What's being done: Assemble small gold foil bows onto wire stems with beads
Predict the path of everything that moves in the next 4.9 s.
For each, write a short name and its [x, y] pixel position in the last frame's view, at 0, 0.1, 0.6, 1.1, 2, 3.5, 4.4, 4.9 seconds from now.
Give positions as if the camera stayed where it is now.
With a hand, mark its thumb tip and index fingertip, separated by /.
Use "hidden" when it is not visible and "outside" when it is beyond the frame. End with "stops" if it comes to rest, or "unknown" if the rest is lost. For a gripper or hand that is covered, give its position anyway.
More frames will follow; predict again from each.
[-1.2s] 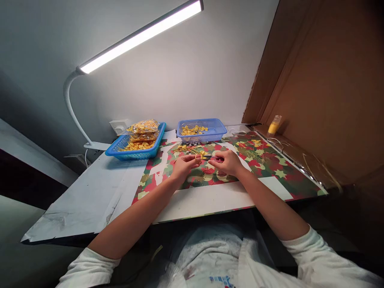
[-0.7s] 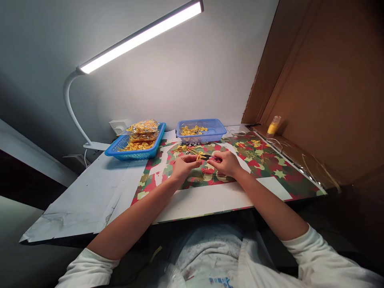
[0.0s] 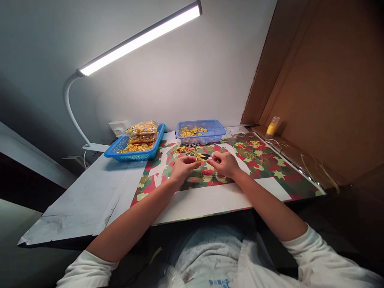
dark tweezers: [208, 157] [210, 155] [220, 149] [221, 149] [220, 152] [211, 156] [210, 157] [211, 159]
gold foil bow on wire stem: [199, 158] [200, 157] [203, 160] [205, 162] [206, 163] [201, 168] stops
left hand: [203, 163]/[199, 161] [202, 162]/[198, 161] [203, 162]/[201, 160] [205, 164]/[203, 163] [202, 159]/[201, 157] [201, 169]/[197, 169] stops
right hand: [208, 160]/[219, 164] [209, 159]/[221, 163] [209, 157]/[219, 159] [209, 161]/[222, 158] [210, 161]/[221, 160] [205, 166]/[208, 168] stops

